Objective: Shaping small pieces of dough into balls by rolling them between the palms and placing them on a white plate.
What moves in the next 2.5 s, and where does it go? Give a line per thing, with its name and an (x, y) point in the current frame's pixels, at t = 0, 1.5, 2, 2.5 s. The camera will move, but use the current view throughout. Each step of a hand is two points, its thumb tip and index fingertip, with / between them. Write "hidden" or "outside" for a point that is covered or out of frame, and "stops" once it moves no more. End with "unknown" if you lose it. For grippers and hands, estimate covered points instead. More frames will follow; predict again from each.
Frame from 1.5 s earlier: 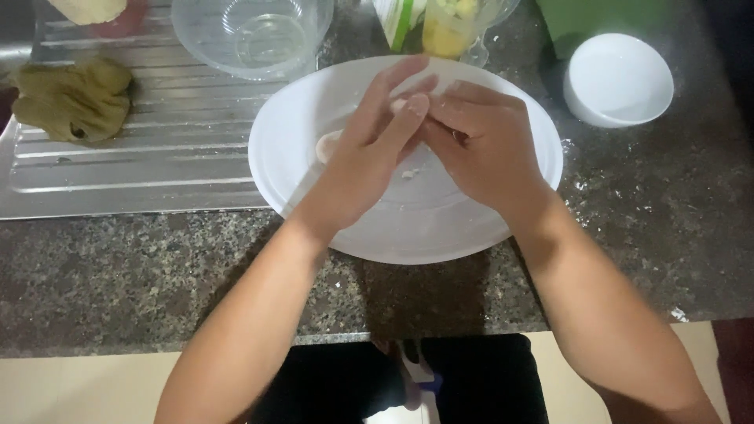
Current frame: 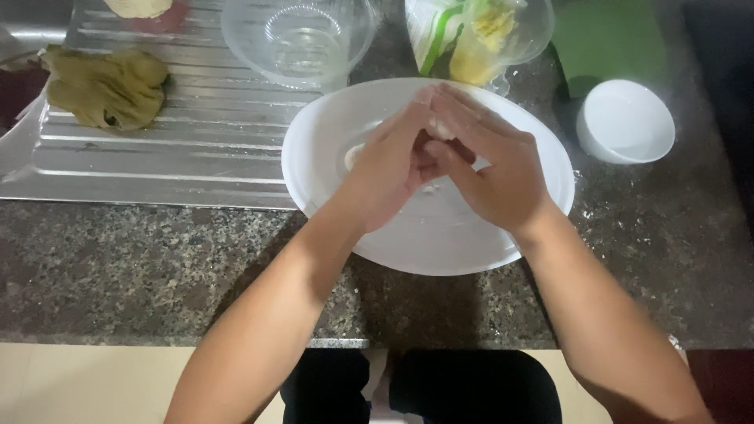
left hand: (433, 107)/(466, 120) (346, 199)/(351, 204) (417, 172)/(425, 177) (430, 161)/(440, 162)

